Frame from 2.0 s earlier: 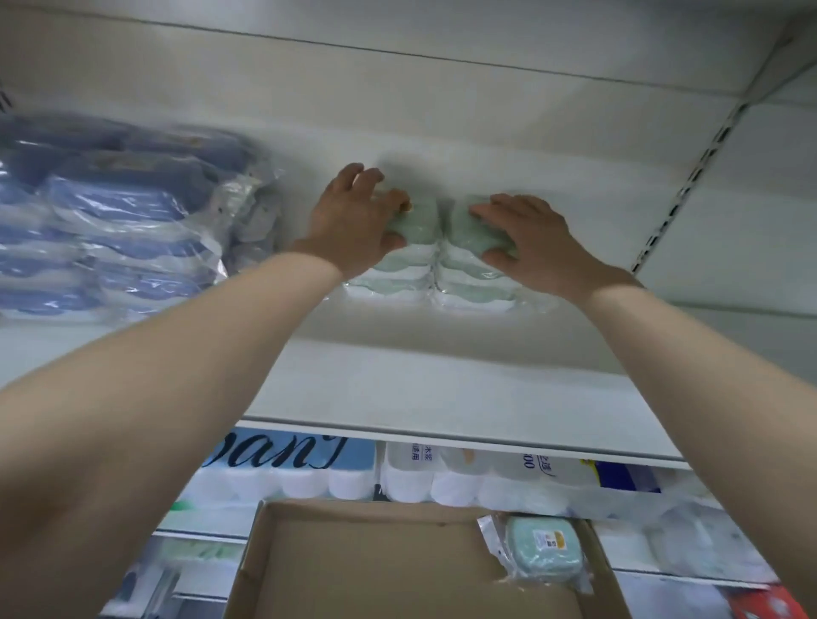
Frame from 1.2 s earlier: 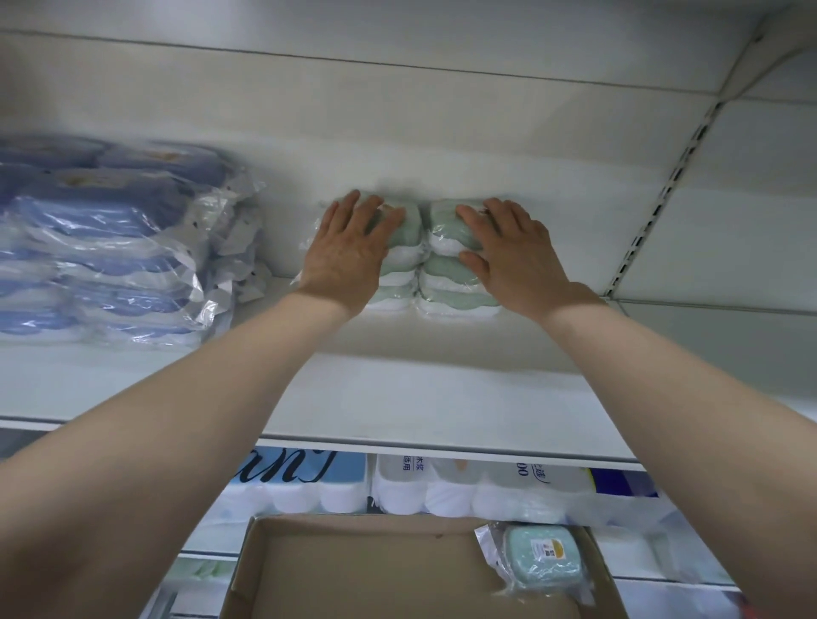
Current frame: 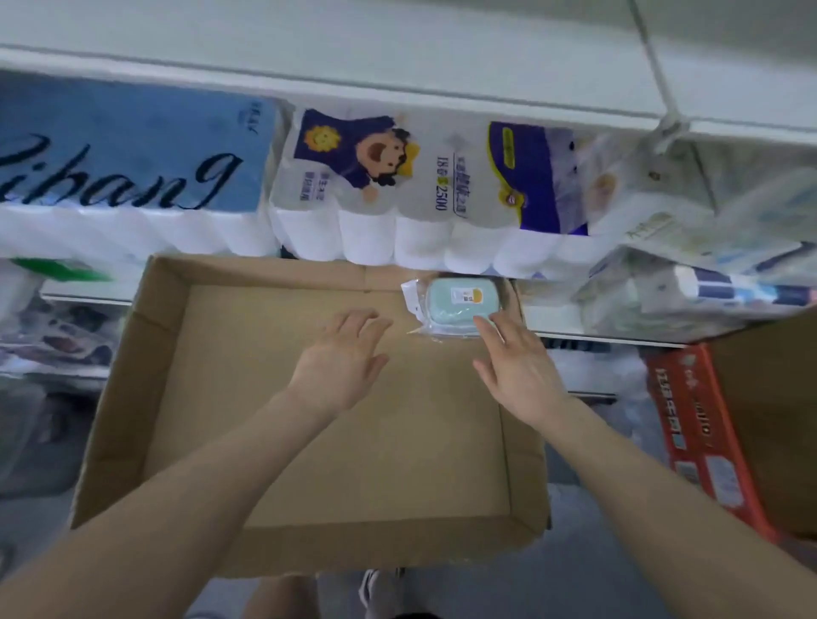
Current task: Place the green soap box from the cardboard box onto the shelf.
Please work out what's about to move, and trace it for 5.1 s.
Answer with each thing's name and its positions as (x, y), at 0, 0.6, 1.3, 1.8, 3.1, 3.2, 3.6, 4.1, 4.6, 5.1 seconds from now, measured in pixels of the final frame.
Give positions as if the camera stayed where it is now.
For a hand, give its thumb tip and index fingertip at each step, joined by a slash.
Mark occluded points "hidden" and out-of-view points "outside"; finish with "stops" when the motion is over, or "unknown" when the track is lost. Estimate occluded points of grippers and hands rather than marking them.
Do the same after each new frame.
green soap box: (462, 303) (448, 360) (450, 409) (415, 393) (383, 295) (368, 237) outside outside outside outside
green soap box: hidden (454, 319) (403, 336) (339, 399) (216, 348) (165, 296) outside outside outside outside
left hand: (384, 358)/(385, 324) (377, 343)/(382, 313) (392, 360)/(386, 312) (308, 436)/(320, 381) (237, 386)/(185, 315) (188, 344)/(126, 253) (41, 17)/outside outside outside outside
right hand: (480, 364)/(483, 323) (453, 387)/(460, 340) (458, 442)/(460, 385) (441, 403)/(422, 361) (388, 348)/(374, 257) (379, 305)/(362, 193) outside outside outside outside

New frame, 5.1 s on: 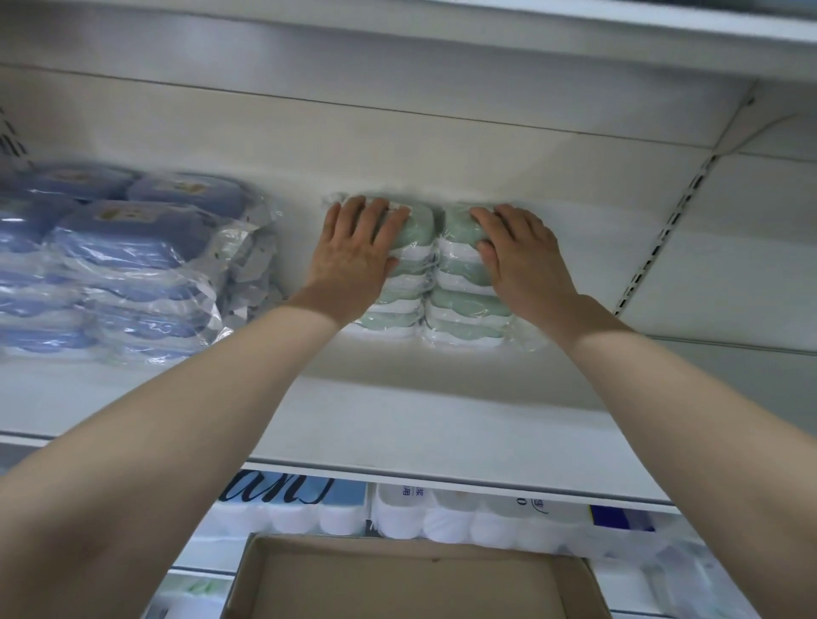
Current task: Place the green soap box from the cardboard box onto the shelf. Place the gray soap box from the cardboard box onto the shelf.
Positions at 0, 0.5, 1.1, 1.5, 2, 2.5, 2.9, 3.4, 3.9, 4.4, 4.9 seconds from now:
green soap box: (476, 231) (492, 236) stops
left hand: (392, 257)/(399, 207) (420, 328)/(416, 273) (560, 587)/(558, 517) outside outside outside outside outside outside outside outside
right hand: (488, 240)/(483, 219) (537, 298)/(536, 251) outside/(750, 600) outside outside outside outside outside outside outside outside

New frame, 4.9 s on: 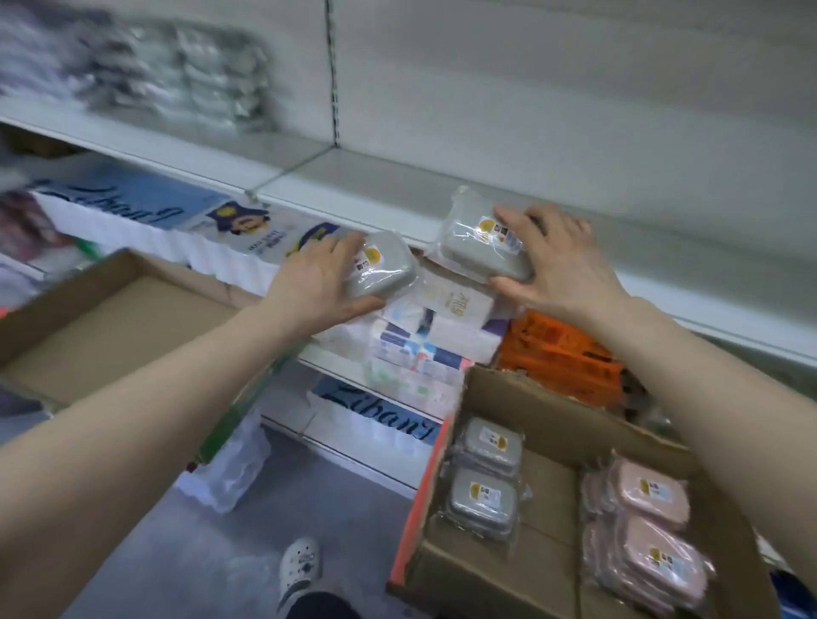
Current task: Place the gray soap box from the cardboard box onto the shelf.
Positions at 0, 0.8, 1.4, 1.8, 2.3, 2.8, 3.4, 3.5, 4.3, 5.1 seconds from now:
gray soap box: (489, 241) (377, 153) (392, 148) (391, 153) (395, 159) stops
gray soap box: (378, 264) (300, 136) (348, 144) (345, 141) (338, 142) stops
gray soap box: (484, 499) (484, 499) (484, 499) (484, 499) (484, 499) (484, 499) (474, 491) (482, 495) (561, 506) (599, 338)
gray soap box: (492, 444) (492, 444) (492, 444) (492, 444) (492, 444) (492, 444) (492, 444) (492, 444) (510, 446) (489, 319)
left hand: (380, 303)/(357, 238) (301, 150)/(292, 125) (335, 151)/(344, 136) (335, 149)/(342, 140) (353, 171)/(361, 149) (454, 349)/(465, 332) (454, 452)/(469, 432) (454, 455)/(471, 432) (494, 466)/(504, 420) (477, 356)/(469, 292)
right hand: (496, 281)/(507, 214) (375, 172)/(388, 138) (390, 157)/(397, 137) (393, 159)/(395, 146) (418, 183)/(426, 164) (538, 380)/(544, 346) (483, 527)/(487, 465) (492, 536)/(495, 471) (557, 542)/(578, 495) (604, 376)/(626, 322)

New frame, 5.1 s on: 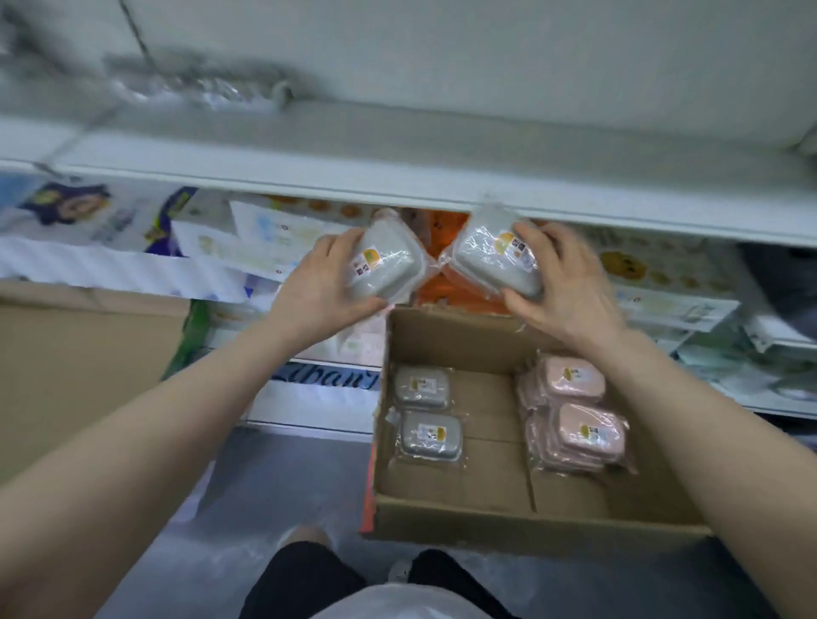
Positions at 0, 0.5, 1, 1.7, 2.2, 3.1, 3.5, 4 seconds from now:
gray soap box: (498, 254) (313, 113) (256, 63) (214, 40) (224, 44) (233, 50) stops
gray soap box: (383, 260) (153, 122) (130, 29) (140, 33) (148, 30) (132, 33) stops
left hand: (382, 303)/(358, 234) (173, 171)/(127, 94) (128, 62)/(127, 13) (149, 92)/(141, 26) (165, 83)/(151, 20) (277, 166)/(274, 128) (400, 372)/(410, 342) (396, 406)/(401, 386)
right hand: (510, 290)/(522, 229) (324, 153)/(326, 88) (261, 96)/(268, 46) (224, 59)/(219, 30) (230, 99)/(230, 41) (365, 171)/(369, 122) (474, 366)/(466, 327) (444, 462)/(439, 412)

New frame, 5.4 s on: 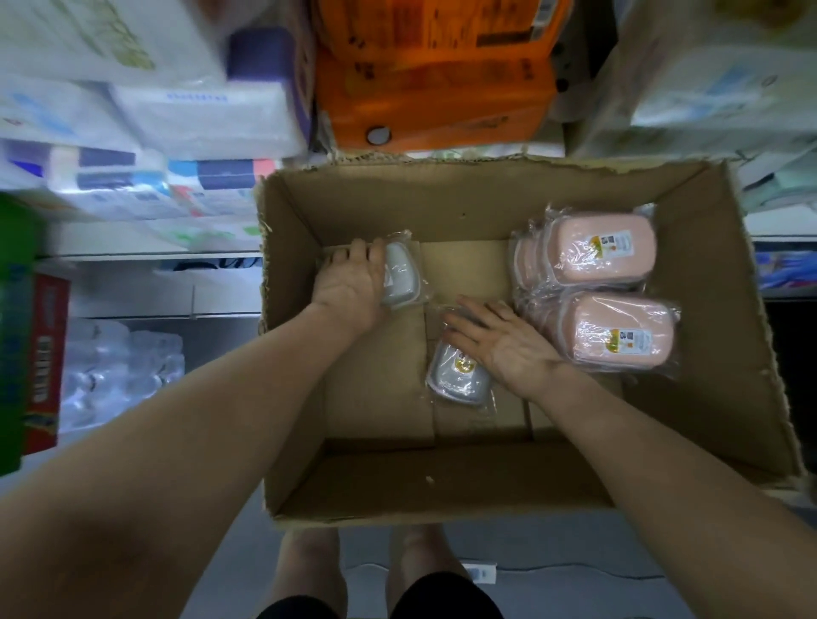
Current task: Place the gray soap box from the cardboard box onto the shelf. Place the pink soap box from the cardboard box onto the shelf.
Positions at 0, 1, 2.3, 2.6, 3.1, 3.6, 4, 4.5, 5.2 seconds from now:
gray soap box: (462, 368) (416, 69) hidden hidden hidden hidden hidden hidden hidden
gray soap box: (389, 272) (136, 207) hidden hidden hidden hidden hidden hidden hidden
pink soap box: (604, 248) (604, 248) (604, 248) (604, 248) (604, 248) (604, 248) (604, 248) (604, 248) (622, 246)
left hand: (385, 305)/(374, 239) (194, 294)/(12, 101) unknown
right hand: (486, 354)/(442, 324) (438, 228)/outside unknown

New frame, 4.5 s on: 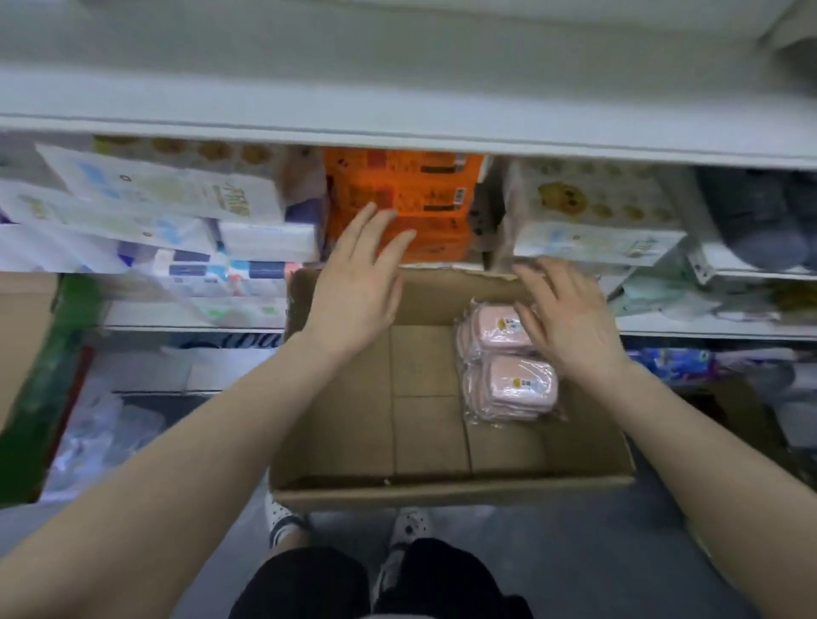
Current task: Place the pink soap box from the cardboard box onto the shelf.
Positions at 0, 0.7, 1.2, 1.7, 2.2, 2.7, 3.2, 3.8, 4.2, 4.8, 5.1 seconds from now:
pink soap box: (521, 382) (515, 388) (512, 366) (507, 355) (506, 356) (442, 274) (233, 55) outside outside outside outside
pink soap box: (503, 325) (518, 329) (396, 357) (397, 388) (405, 395) (343, 309) (18, 91) (26, 27) outside outside outside
left hand: (398, 276)/(403, 233) (510, 354)/(514, 304) (412, 376)/(383, 339) (375, 399)/(415, 363) (410, 418)/(402, 371) (363, 354)/(321, 287) (52, 159)/outside (15, 62)/outside (203, 10)/outside outside (218, 1)/outside
right hand: (523, 302)/(525, 267) (524, 417)/(530, 366) (512, 396)/(532, 343) (501, 379)/(523, 335) (496, 383)/(520, 335) (439, 315)/(458, 234) (245, 130)/outside (186, 40)/outside (315, 22)/outside (344, 27)/outside (339, 2)/outside

